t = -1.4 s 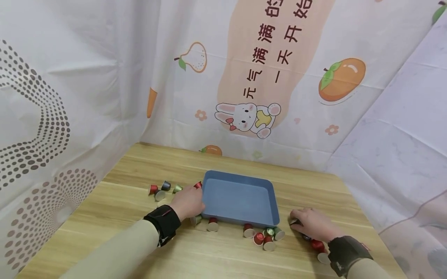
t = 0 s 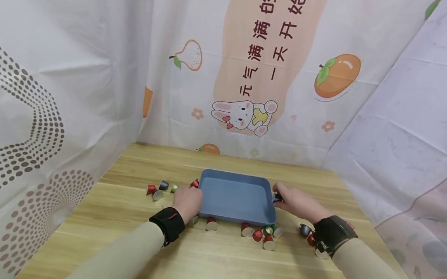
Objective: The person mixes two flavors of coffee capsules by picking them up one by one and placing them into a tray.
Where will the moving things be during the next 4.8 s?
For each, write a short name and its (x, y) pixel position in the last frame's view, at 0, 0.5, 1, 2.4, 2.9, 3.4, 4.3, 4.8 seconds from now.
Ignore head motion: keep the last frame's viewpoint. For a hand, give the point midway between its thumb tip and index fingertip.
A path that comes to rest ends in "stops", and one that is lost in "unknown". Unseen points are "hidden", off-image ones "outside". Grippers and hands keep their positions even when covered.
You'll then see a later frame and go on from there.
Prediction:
dark blue coffee capsule: (277, 198) (272, 200) (265, 208) (266, 216) stops
right hand: (278, 201) (274, 204) (268, 212) (268, 220) (267, 221) (267, 220) (274, 209) (283, 206)

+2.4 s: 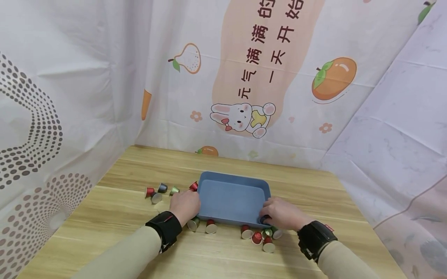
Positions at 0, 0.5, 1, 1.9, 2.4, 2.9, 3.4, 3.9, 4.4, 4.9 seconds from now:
dark blue coffee capsule: (304, 232) (304, 232) (304, 232) (304, 232) (304, 232) (304, 232) (304, 232) (303, 228) (298, 226) (296, 226)
right hand: (268, 222) (267, 222) (267, 222) (273, 210) (282, 207) (291, 212) (302, 229) (302, 235) (296, 233) (295, 235)

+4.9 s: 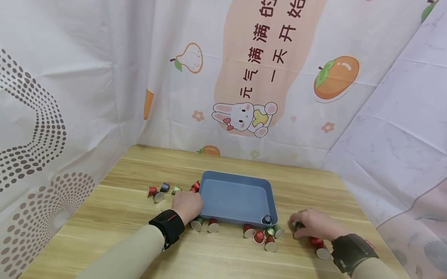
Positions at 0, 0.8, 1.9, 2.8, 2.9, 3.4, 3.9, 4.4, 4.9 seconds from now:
dark blue coffee capsule: (298, 226) (295, 217) (281, 204) (267, 206) (265, 207) (259, 212) (259, 216) stops
right hand: (297, 235) (298, 223) (281, 208) (268, 211) (267, 212) (262, 216) (262, 220) stops

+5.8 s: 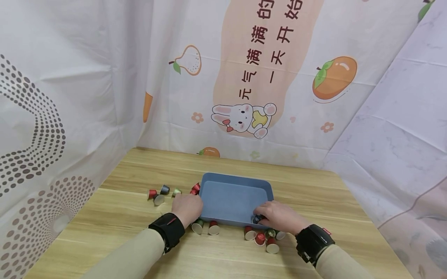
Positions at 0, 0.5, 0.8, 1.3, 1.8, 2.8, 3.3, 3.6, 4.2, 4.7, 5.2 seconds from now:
right hand: (262, 222) (263, 222) (263, 222) (265, 216) (274, 212) (293, 215) (303, 224) (306, 230) (309, 240) (313, 245) (317, 247)

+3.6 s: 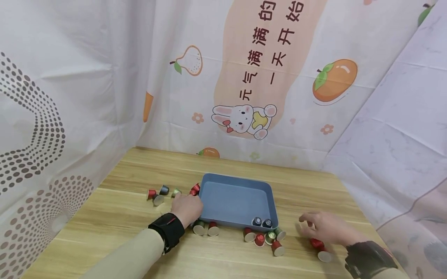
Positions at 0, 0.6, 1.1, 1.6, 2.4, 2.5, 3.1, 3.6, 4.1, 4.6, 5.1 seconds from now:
red coffee capsule: (316, 243) (316, 242) (316, 242) (314, 240) (306, 234) (304, 232) (296, 228) (294, 219) (290, 213) (286, 204) (281, 205)
red coffee capsule: (324, 255) (324, 255) (324, 255) (324, 255) hidden hidden hidden (300, 233) stops
right hand: (306, 231) (308, 242) (313, 246) (316, 249) (306, 242) (305, 239) (297, 232) (295, 222) (292, 216) (290, 211) (282, 211)

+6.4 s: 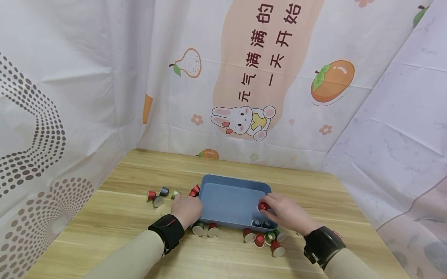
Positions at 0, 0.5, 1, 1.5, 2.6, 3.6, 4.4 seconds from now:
red coffee capsule: (263, 206) (255, 211) (251, 215) (249, 219) stops
right hand: (265, 211) (259, 215) (255, 218) (253, 221) (252, 222) (261, 219) (273, 218)

